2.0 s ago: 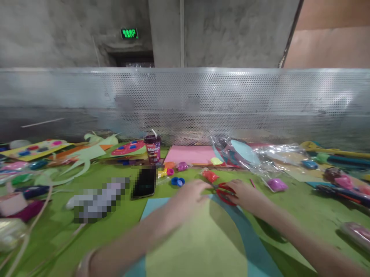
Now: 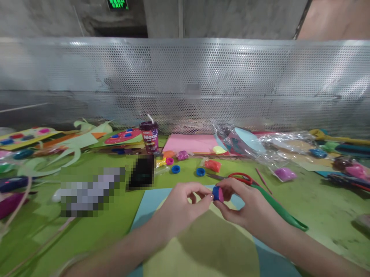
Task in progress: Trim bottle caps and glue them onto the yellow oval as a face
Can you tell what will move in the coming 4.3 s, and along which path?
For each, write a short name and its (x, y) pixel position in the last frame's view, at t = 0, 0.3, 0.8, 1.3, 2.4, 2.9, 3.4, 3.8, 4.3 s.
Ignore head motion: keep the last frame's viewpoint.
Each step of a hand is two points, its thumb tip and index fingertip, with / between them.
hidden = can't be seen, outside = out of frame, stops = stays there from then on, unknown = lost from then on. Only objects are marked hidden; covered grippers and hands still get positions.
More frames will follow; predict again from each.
blue bottle cap with pink top: (218, 194) (218, 196) (218, 201) (215, 191) (204, 200) hidden hidden hidden hidden
blue bottle cap: (200, 172) (200, 172) (200, 172) (200, 172) (205, 173) (209, 190) (213, 200) (212, 200) (214, 207)
left hand: (211, 197)/(216, 199) (207, 200)/(212, 207) (196, 184)/(200, 187) (152, 185)/(143, 194) (201, 174)/(204, 177) (207, 197)/(211, 197) (212, 202)/(216, 208) (211, 202)/(213, 206) (210, 193)/(213, 209)
right hand: (219, 201)/(218, 193) (220, 203)/(217, 197) (220, 206)/(217, 199) (217, 195)/(209, 183) (224, 182)/(216, 180) (219, 196)/(210, 188) (226, 200)/(219, 203) (224, 199)/(216, 197) (226, 205)/(217, 208)

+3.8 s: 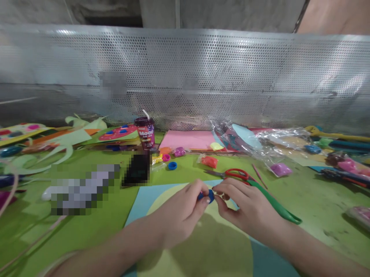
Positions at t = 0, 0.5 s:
left hand: (207, 198)/(209, 202) (206, 189)/(209, 205)
right hand: (220, 195)/(212, 193) (222, 200)/(213, 204)

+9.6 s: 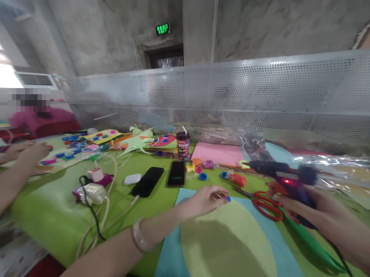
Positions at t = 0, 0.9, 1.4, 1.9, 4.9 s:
blue bottle cap with pink top: (226, 199) (216, 177) (222, 180) stops
dark blue hot glue gun: (287, 179) (263, 191) (260, 194) (262, 196) hidden
left hand: (229, 200)/(230, 195) (211, 178)/(214, 175) (215, 187)/(219, 182) (218, 188)/(222, 186) (219, 187)/(222, 201)
right hand: (269, 189)/(270, 195) (255, 197)/(252, 199) (255, 202)/(250, 207) (255, 204)/(250, 208) unknown

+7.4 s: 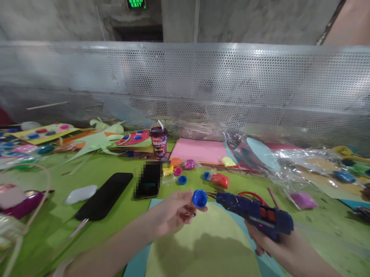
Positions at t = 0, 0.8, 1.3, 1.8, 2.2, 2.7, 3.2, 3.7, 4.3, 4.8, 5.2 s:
blue bottle cap with pink top: (200, 199) (198, 195) (197, 193) (197, 193) (198, 195) (201, 198) (202, 201) (200, 198) (198, 196) stops
dark blue hot glue gun: (257, 214) (255, 215) (255, 216) (255, 222) (255, 225) (255, 227) (256, 221) (257, 214) (254, 212) (265, 213) (256, 211)
left hand: (196, 190)/(200, 200) (195, 188)/(194, 196) (193, 187)/(193, 193) (192, 185)/(192, 194) (194, 187)/(192, 196) (198, 191)/(198, 197) (199, 193)/(198, 201) (195, 190)/(194, 199) (194, 189)/(192, 197) (194, 187)/(189, 194) (199, 190)/(196, 194)
right hand: (249, 222)/(252, 228) (249, 225)/(249, 228) (250, 227)/(248, 229) (250, 234)/(248, 236) (249, 237)/(245, 230) (249, 236)/(244, 223) unknown

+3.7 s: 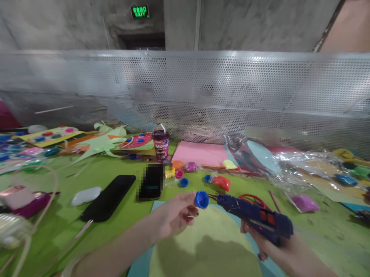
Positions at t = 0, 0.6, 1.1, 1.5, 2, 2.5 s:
blue bottle cap with pink top: (202, 200) (200, 198) (199, 195) (199, 197) (204, 219) (205, 224)
dark blue hot glue gun: (257, 216) (254, 214) (265, 214) (256, 212) (268, 198) (265, 197)
left hand: (197, 193)/(196, 201) (196, 191)/(194, 199) (195, 189)/(191, 196) (200, 192)/(198, 196) (207, 226)/(211, 218) (208, 231)/(212, 224)
right hand: (248, 224)/(246, 222) (248, 223)/(246, 227) (252, 221)/(249, 219) (251, 222)/(245, 217) (259, 206)/(275, 233) (255, 206)/(258, 221)

